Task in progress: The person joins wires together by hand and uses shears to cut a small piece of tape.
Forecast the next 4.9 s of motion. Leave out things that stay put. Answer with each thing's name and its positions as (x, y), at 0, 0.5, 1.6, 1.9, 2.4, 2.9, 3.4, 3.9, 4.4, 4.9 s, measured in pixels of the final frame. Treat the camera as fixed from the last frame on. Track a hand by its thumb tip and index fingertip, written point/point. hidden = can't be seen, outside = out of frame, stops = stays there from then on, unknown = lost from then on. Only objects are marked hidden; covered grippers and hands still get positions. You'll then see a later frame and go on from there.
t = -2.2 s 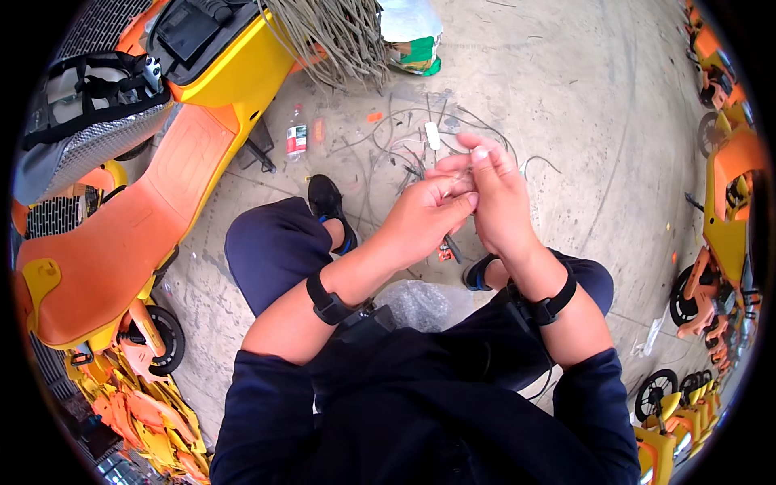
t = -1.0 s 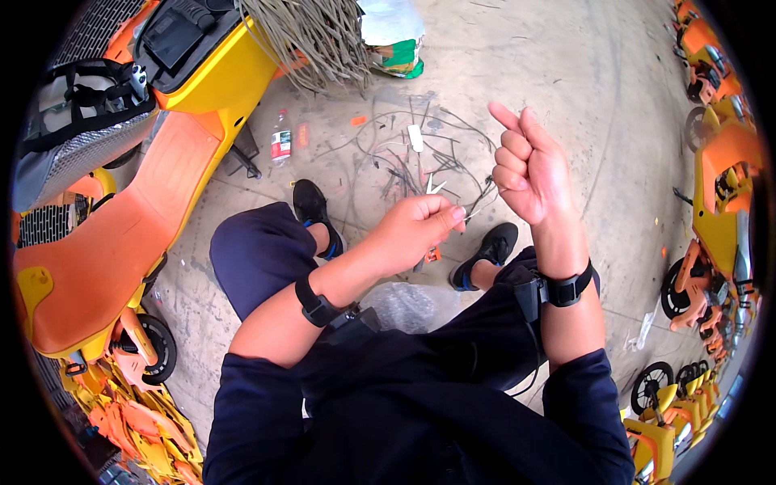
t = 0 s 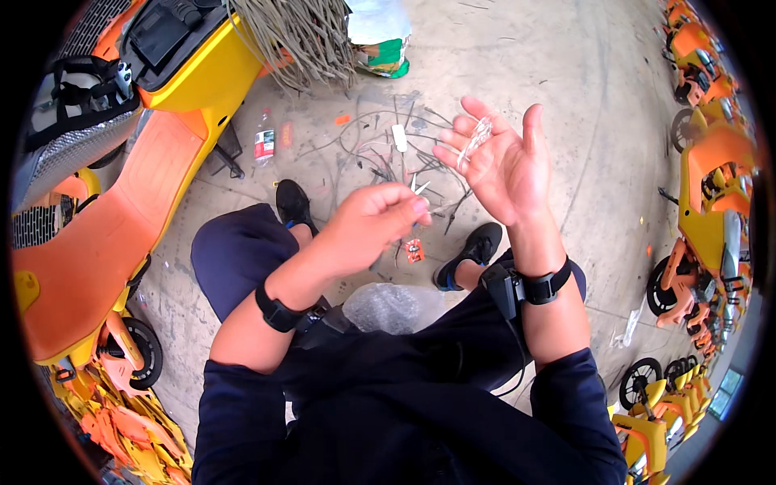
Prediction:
coiled thin silvery wire: (474, 143) (460, 160) (456, 271) (452, 266) (448, 248) (423, 253) (417, 260) (423, 257) hidden hidden
left hand: (422, 200)/(425, 222) (411, 193)/(410, 209) (400, 214)/(403, 186) (405, 227)/(410, 205) (403, 217)/(405, 205) (404, 211)/(404, 192) (400, 209)/(406, 195) (404, 213)/(401, 206) (402, 210)/(404, 194) (392, 202)/(390, 197)
right hand: (537, 98)/(460, 92) (474, 156)/(445, 139) (439, 234)/(426, 234) (439, 232)/(429, 230) (431, 219)/(422, 219) (428, 221)/(417, 218) (426, 220)/(420, 213) (426, 225)/(420, 221) (428, 215)/(420, 208) (425, 216)/(420, 212)

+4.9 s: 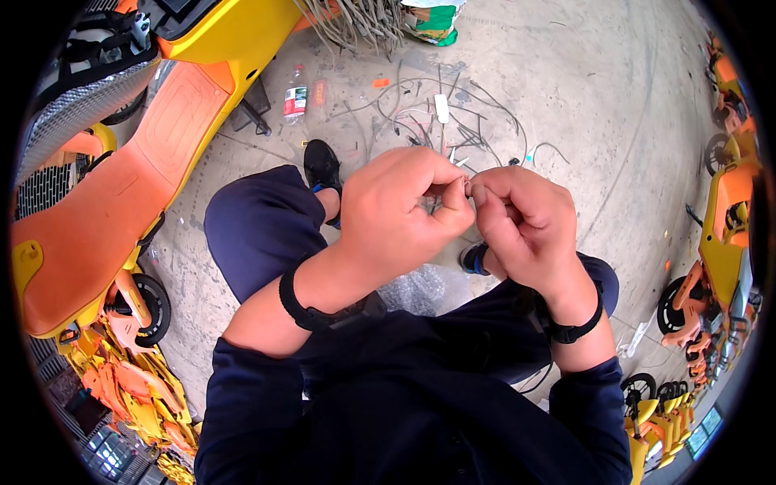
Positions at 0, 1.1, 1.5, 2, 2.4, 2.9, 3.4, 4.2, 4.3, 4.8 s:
coiled thin silvery wire: hidden (536, 244) (527, 265) (510, 191) (527, 266) hidden hidden (502, 255) stops
small black connector with red and black leads: hidden (510, 151) (505, 197) (495, 190) (487, 194) hidden hidden hidden hidden hidden
left hand: (450, 184)/(450, 178) (427, 165)/(429, 178) (500, 220)/(506, 192) (483, 202)/(483, 201) (480, 201)/(477, 192) (478, 194)/(487, 178) (478, 201)/(484, 191) (480, 207)/(490, 193) (479, 204)/(485, 194) (483, 199)/(492, 172)
right hand: (484, 205)/(480, 200) (560, 175)/(546, 181) (539, 193)/(529, 209) (516, 183)/(507, 176) (511, 203)/(500, 205) (505, 207)/(495, 198) (509, 216)/(499, 213) (506, 214)/(494, 221) (503, 215)/(490, 222) (516, 200)/(500, 212)

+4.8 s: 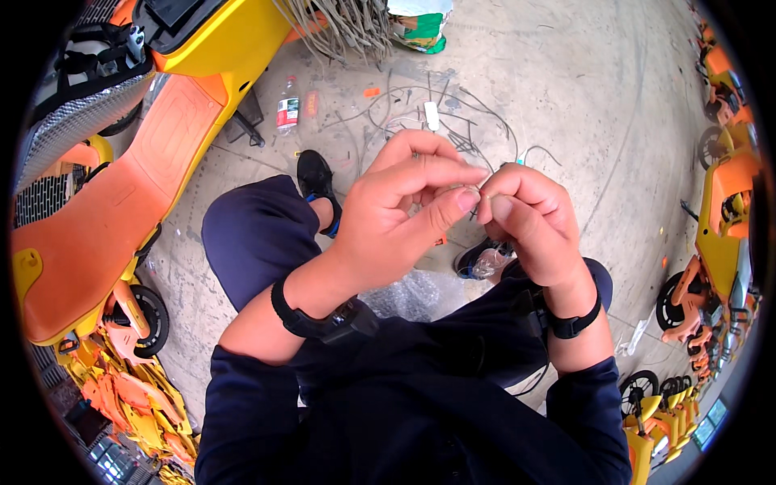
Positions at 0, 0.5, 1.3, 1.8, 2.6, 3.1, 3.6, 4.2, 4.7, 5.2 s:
coiled thin silvery wire: (491, 261) (515, 249) hidden hidden hidden hidden (495, 257) (484, 211) hidden hidden
small black connector with red and black leads: hidden (461, 185) (475, 186) (472, 185) (467, 184) (460, 184) (476, 197) (446, 175) (455, 177) (463, 180)
left hand: (468, 202)/(476, 176) (461, 205)/(468, 178) (468, 191)/(474, 174) (459, 185)/(463, 177) (441, 182)/(457, 180) (442, 178)/(463, 152) (463, 202)/(469, 187) (463, 193)/(463, 170) (463, 194)/(469, 177) (455, 196)/(463, 185)
right hand: (501, 202)/(486, 215) (535, 179)/(520, 187) (494, 189)/(487, 181) (484, 197)/(480, 183) (495, 195)/(487, 192) (491, 198)/(484, 195) (496, 195)/(486, 199) (484, 215)/(476, 212) (484, 205)/(478, 199) (477, 214)/(469, 206)

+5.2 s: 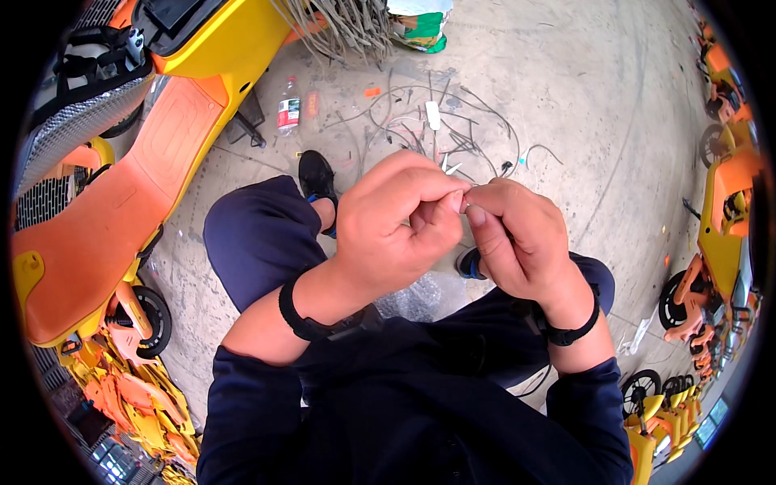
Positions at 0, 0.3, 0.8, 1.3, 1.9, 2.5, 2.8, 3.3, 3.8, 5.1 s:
small black connector with red and black leads: (462, 181) (467, 182) (462, 184) (463, 189) (459, 198) (456, 196) (459, 196) (465, 200) (464, 195) (456, 172)
left hand: (454, 197)/(461, 186) (462, 190)/(472, 168) (456, 187)/(460, 175) (454, 190)/(458, 185) (451, 197)/(449, 193) (454, 189)/(455, 184) (463, 189)/(462, 184) (462, 195)/(462, 191) (463, 191)/(460, 188) (449, 189)/(457, 177)
right hand: (476, 215)/(468, 206) (486, 204)/(479, 198) (487, 199)/(490, 184) (484, 196)/(489, 185) (479, 204)/(480, 196) (479, 202)/(473, 204) (485, 195)/(479, 195) (483, 203)/(480, 206) (484, 193)/(477, 203) (475, 203)/(475, 190)

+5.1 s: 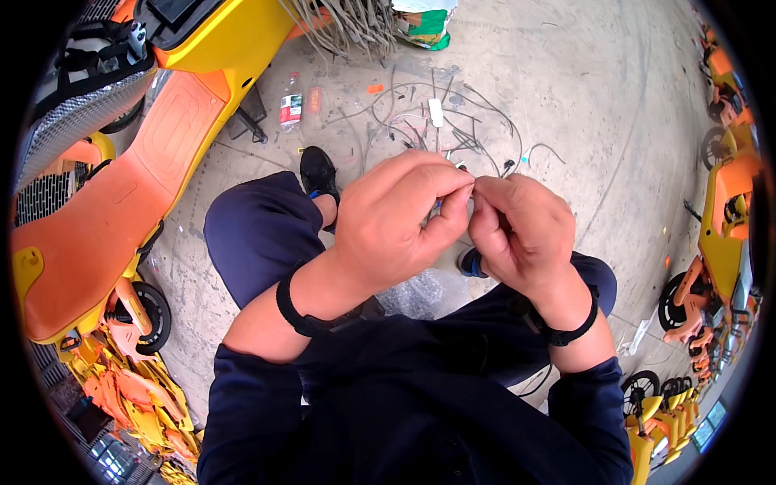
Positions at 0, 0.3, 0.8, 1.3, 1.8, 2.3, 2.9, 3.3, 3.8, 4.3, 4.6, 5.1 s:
coiled thin silvery wire: hidden hidden hidden hidden hidden hidden hidden hidden hidden (506, 257) (514, 216) (510, 219)
small black connector with red and black leads: (462, 169) (462, 167) (465, 173) (465, 166) (466, 165) (466, 165) (461, 170) (464, 182) (468, 186) (452, 176) hidden hidden
right hand: (481, 201)/(481, 188) (481, 200)/(482, 187) (486, 198)/(483, 187) (479, 200)/(478, 183) (479, 199)/(477, 180) (481, 199)/(481, 183) (476, 202)/(476, 187) (495, 199)/(490, 194) (499, 196)/(497, 188) (495, 202)/(491, 198) (485, 202)/(490, 197) (477, 206)/(483, 201)

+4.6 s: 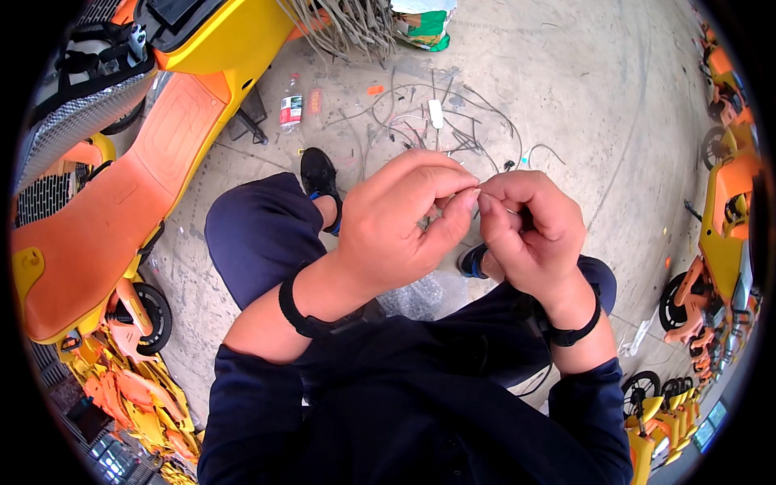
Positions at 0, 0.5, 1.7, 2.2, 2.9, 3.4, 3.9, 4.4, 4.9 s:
coiled thin silvery wire: (512, 216) (508, 219) (503, 183) (502, 178) (485, 193) (473, 203) (516, 275) (500, 242) hidden
small black connector with red and black leads: hidden hidden (446, 177) (445, 172) (453, 174) (443, 201) (458, 211) (461, 192) (463, 195)
left hand: (466, 194)/(469, 181) (460, 192)/(459, 184) (455, 190)/(459, 172) (444, 176)/(451, 147) (443, 184)/(449, 172) (443, 196)/(447, 210) (461, 207)/(465, 206) (463, 203)/(466, 186) (459, 198)/(460, 187)
right hand: (483, 202)/(487, 198) (475, 207)/(481, 202) (508, 176)/(505, 172) (493, 187)/(500, 165) (486, 189)/(480, 172) (477, 207)/(468, 200) (485, 227)/(476, 223) (483, 205)/(479, 205) (487, 200)/(484, 200)

